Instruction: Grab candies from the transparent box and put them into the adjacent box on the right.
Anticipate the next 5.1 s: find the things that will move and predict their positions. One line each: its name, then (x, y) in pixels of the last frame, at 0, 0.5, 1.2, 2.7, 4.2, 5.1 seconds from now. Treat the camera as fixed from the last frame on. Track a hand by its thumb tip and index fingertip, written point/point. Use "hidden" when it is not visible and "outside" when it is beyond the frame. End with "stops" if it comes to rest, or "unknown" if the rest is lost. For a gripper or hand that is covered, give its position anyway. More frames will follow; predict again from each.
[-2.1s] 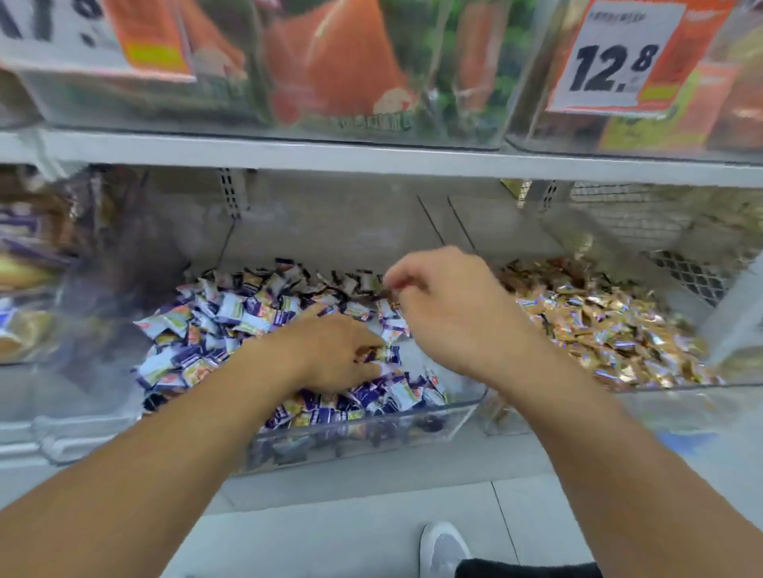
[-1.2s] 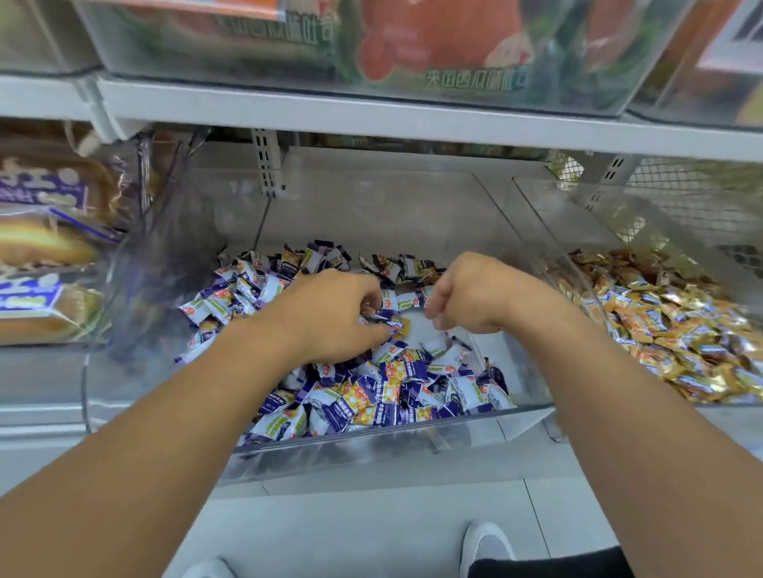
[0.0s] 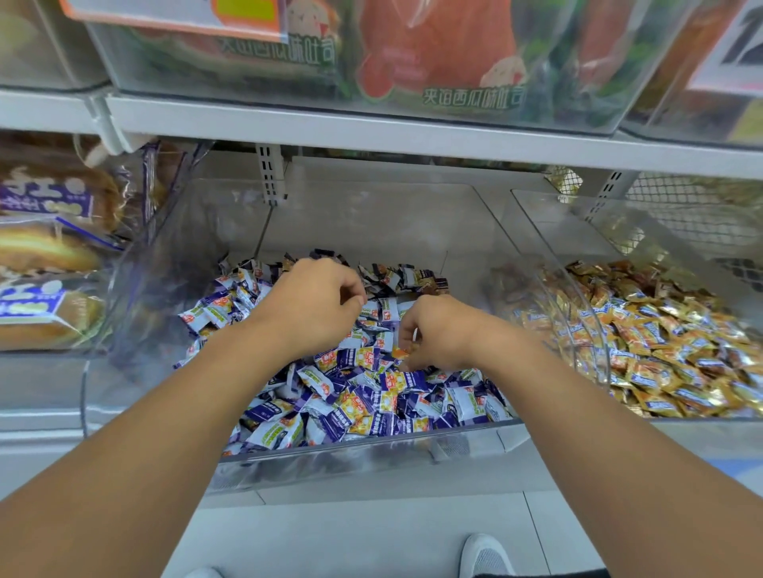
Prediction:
gold-wrapped candy: (404, 352) (373, 268) (333, 313) (344, 278) hidden hidden
gold-wrapped candy: hidden (449, 321) (449, 321) (435, 318) (754, 332) hidden
left hand: (359, 290)/(362, 302) (354, 248)/(380, 278) (349, 258)/(366, 275) (354, 276)/(354, 276) (677, 225)/(667, 232) (357, 338)/(346, 309)
right hand: (398, 367)/(408, 354) (376, 276)/(374, 265) (400, 318)/(415, 308) (456, 314)/(441, 311) (758, 271)/(698, 278) (383, 334)/(336, 292)

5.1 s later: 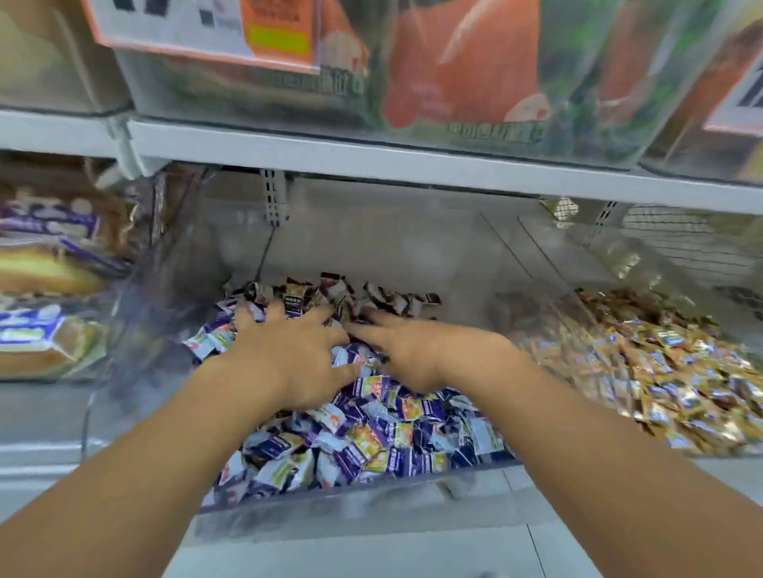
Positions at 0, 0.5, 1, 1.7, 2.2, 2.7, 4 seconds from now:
left hand: (365, 365)/(351, 334) (349, 379)/(321, 368) (382, 390)/(369, 351) (374, 398)/(344, 362) (375, 399)/(345, 360) (372, 398)/(346, 362) (361, 394)/(343, 361)
right hand: (389, 361)/(341, 317) (412, 333)/(394, 329) (442, 321)/(431, 313) (415, 348)/(405, 358) (421, 343)/(390, 365) (421, 373)/(389, 403) (468, 465)/(433, 422)

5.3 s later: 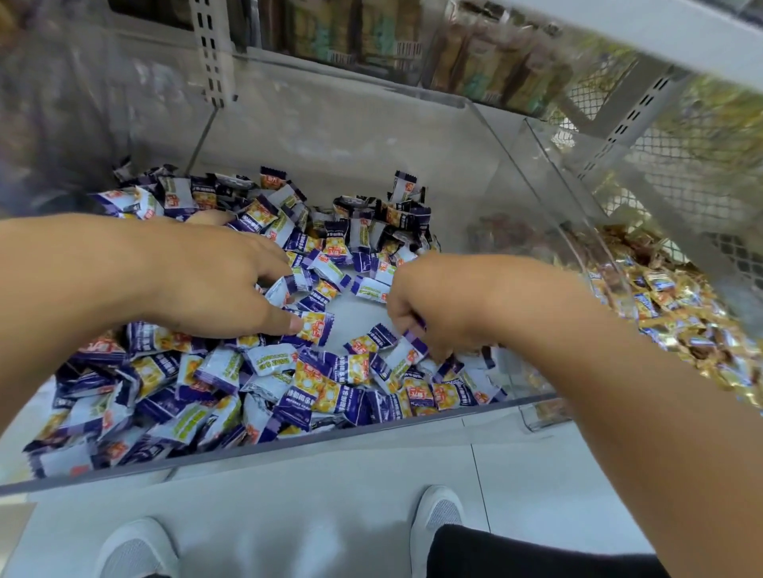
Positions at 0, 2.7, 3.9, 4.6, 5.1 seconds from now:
gold-wrapped candy: hidden (434, 331) (575, 226) hidden hidden
left hand: (309, 321)/(294, 287) (322, 366)/(285, 327) (509, 229)/(506, 212) (354, 371)/(344, 278) (295, 373)/(293, 323)
right hand: (431, 338)/(419, 334) (456, 363)/(470, 340) (536, 242)/(530, 207) (443, 373)/(416, 336) (424, 320)/(413, 297)

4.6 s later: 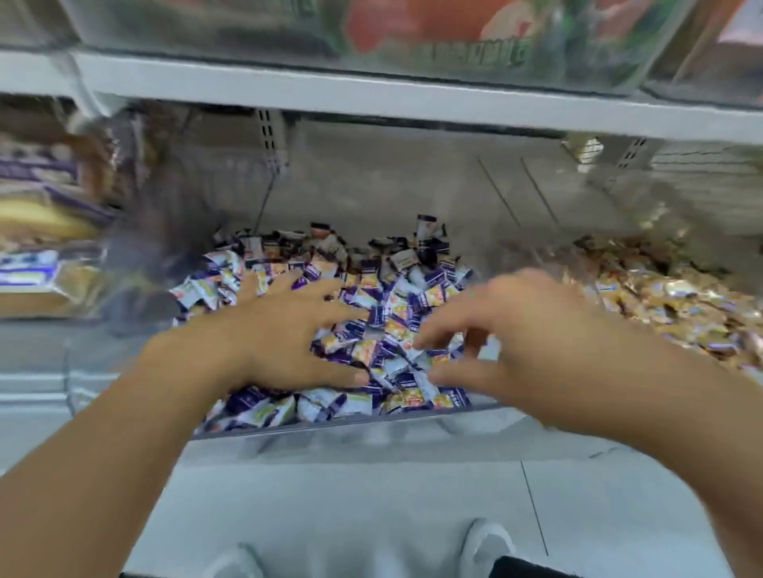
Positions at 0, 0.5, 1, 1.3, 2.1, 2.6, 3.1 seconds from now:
left hand: (377, 374)/(371, 304) (336, 380)/(334, 342) (333, 383)/(337, 351) (329, 385)/(338, 353) unknown
right hand: (431, 368)/(414, 344) (438, 335)/(429, 316) (431, 357)/(427, 360) (337, 429)/(330, 366) (422, 420)/(397, 395) (388, 407)/(379, 403) (363, 408)/(365, 405)

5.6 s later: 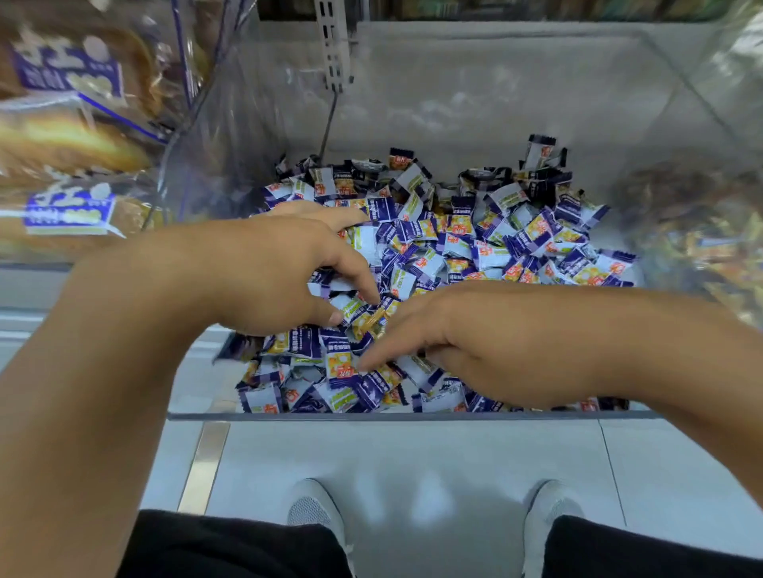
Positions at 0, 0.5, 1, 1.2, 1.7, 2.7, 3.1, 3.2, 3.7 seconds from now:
gold-wrapped candy: hidden (390, 339) (390, 339) (393, 340) (546, 252) hidden hidden hidden hidden
left hand: (354, 326)/(390, 310) (333, 326)/(383, 302) (327, 322)/(379, 297) (329, 332)/(379, 304) (569, 299)/(541, 273) (353, 290)/(355, 214) (356, 349)/(395, 288) (351, 344)/(392, 291) (333, 343)/(378, 271)

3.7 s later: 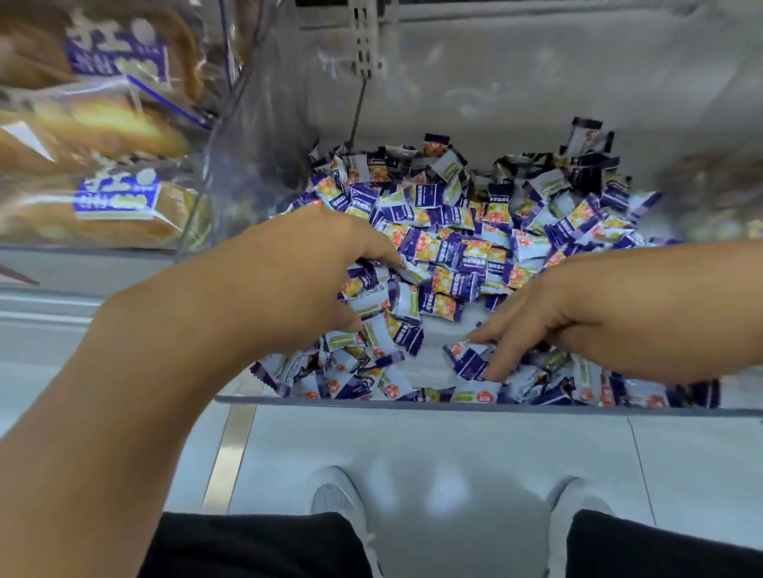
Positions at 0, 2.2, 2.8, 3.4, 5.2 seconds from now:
gold-wrapped candy: hidden hidden (463, 242) outside hidden
left hand: (370, 331)/(416, 259) (269, 298)/(310, 284) (437, 198)/(394, 193) (662, 198)/(673, 213) (307, 218)/(332, 230)
right hand: (522, 344)/(469, 403) (383, 324)/(380, 306) (446, 285)/(444, 233) outside (359, 341)/(360, 355)

